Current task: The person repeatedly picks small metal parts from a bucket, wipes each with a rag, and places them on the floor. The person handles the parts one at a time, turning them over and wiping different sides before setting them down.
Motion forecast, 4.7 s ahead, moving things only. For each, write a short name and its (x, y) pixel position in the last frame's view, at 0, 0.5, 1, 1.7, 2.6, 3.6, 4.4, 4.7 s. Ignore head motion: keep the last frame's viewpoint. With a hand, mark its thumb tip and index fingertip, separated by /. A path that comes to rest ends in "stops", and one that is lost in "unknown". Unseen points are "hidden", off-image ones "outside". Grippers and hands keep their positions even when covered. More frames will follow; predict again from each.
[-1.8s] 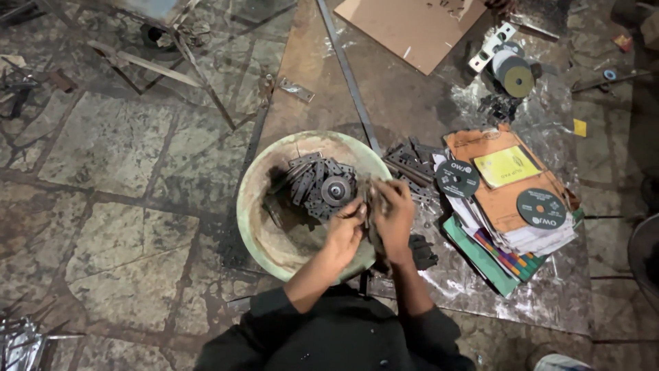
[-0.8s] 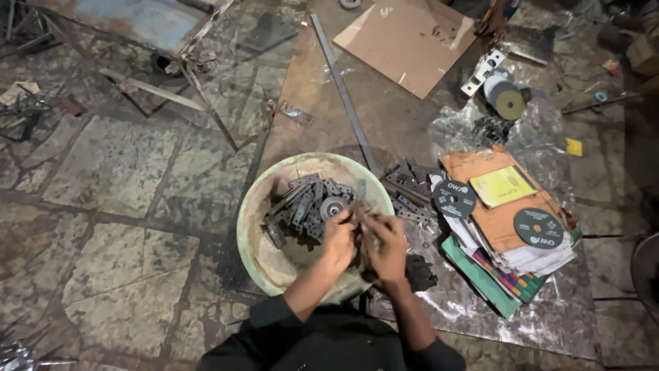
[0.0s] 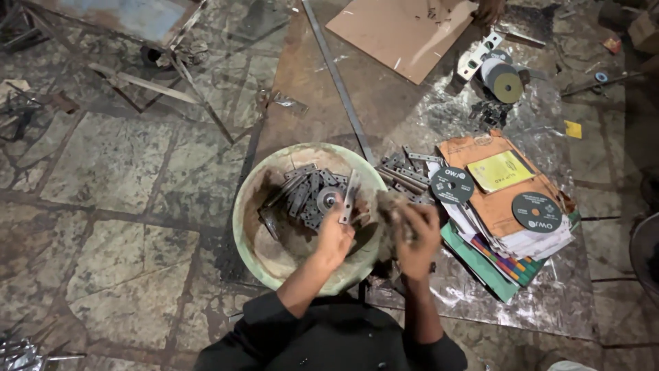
dirty dark rag: (391, 229) (372, 223) (414, 271) (427, 263) (404, 250) (395, 254) (365, 220) (358, 217)
flat perforated metal strip: (349, 197) (360, 214) (402, 187) hidden hidden hidden hidden hidden
flat perforated metal strip: hidden hidden hidden hidden hidden (301, 220) (353, 208) (341, 204)
left hand: (346, 203)/(356, 197) (354, 213)/(367, 205) (401, 177)/(397, 179) (264, 193)/(262, 187) (248, 217)/(253, 209) (304, 218)/(303, 216) (346, 211)/(350, 207) (348, 210)/(347, 198)
right hand: (394, 215)/(397, 201) (375, 193)/(374, 177) (445, 256)/(447, 248) (464, 243)/(466, 236) (421, 231)/(422, 224) (408, 237)/(408, 230) (360, 198)/(360, 185) (358, 206)/(359, 196)

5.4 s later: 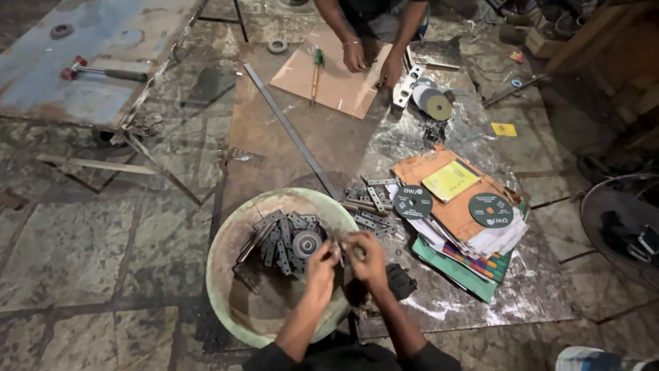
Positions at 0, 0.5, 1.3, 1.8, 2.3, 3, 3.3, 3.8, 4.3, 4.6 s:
dirty dark rag: (355, 276) (357, 277) (336, 272) (335, 283) (345, 276) (351, 275) (356, 281) (334, 263) (351, 290) (392, 312)
flat perforated metal strip: (338, 247) (346, 260) (327, 233) (321, 236) (334, 233) (313, 245) (331, 253) (328, 251) (335, 244) (365, 241)
left hand: (339, 252)/(339, 238) (348, 256)/(350, 249) (326, 238)/(328, 231) (326, 237)/(325, 226) (335, 243)/(335, 236) (315, 244)/(316, 238) (324, 245)/(331, 235) (311, 237)/(336, 224) (315, 237)/(344, 232) (356, 225)/(377, 231)
right hand: (345, 247)/(346, 241) (354, 246)/(352, 236) (324, 233)/(324, 230) (326, 242)/(326, 237) (332, 234)/(333, 229) (363, 250)/(363, 240) (366, 252)/(367, 244) (336, 253)/(329, 239) (354, 278)/(347, 267) (416, 302)/(416, 295)

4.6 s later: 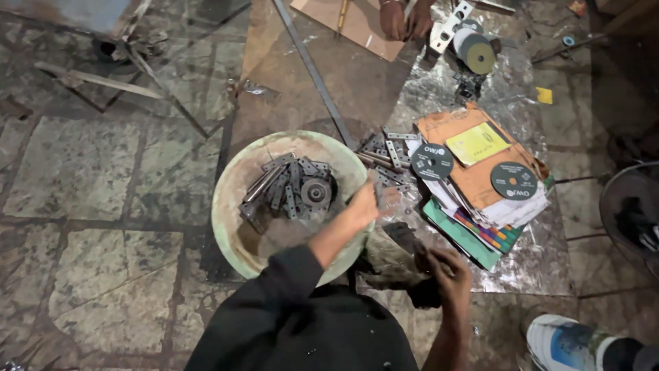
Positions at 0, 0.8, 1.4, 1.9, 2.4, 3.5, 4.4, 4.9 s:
dirty dark rag: (399, 265) (401, 263) (382, 249) (326, 247) (334, 248) (340, 228) (350, 218) (346, 225)
flat perforated metal strip: hidden (293, 179) (304, 184) (319, 187) (298, 173) (325, 186) (300, 186) (316, 187)
left hand: (372, 175)/(393, 184) (300, 181)/(287, 173) (313, 187)/(314, 184) (324, 197)/(324, 189) (301, 181)/(304, 172) (331, 190)/(331, 181) (301, 193)/(301, 184) (316, 190)/(315, 181)
right hand: (426, 259)/(426, 252) (431, 248)/(432, 243) (395, 226)/(395, 222) (316, 211)/(312, 201) (342, 211)/(340, 202) (334, 196)/(330, 186) (370, 202)/(364, 192) (352, 198)/(348, 190)

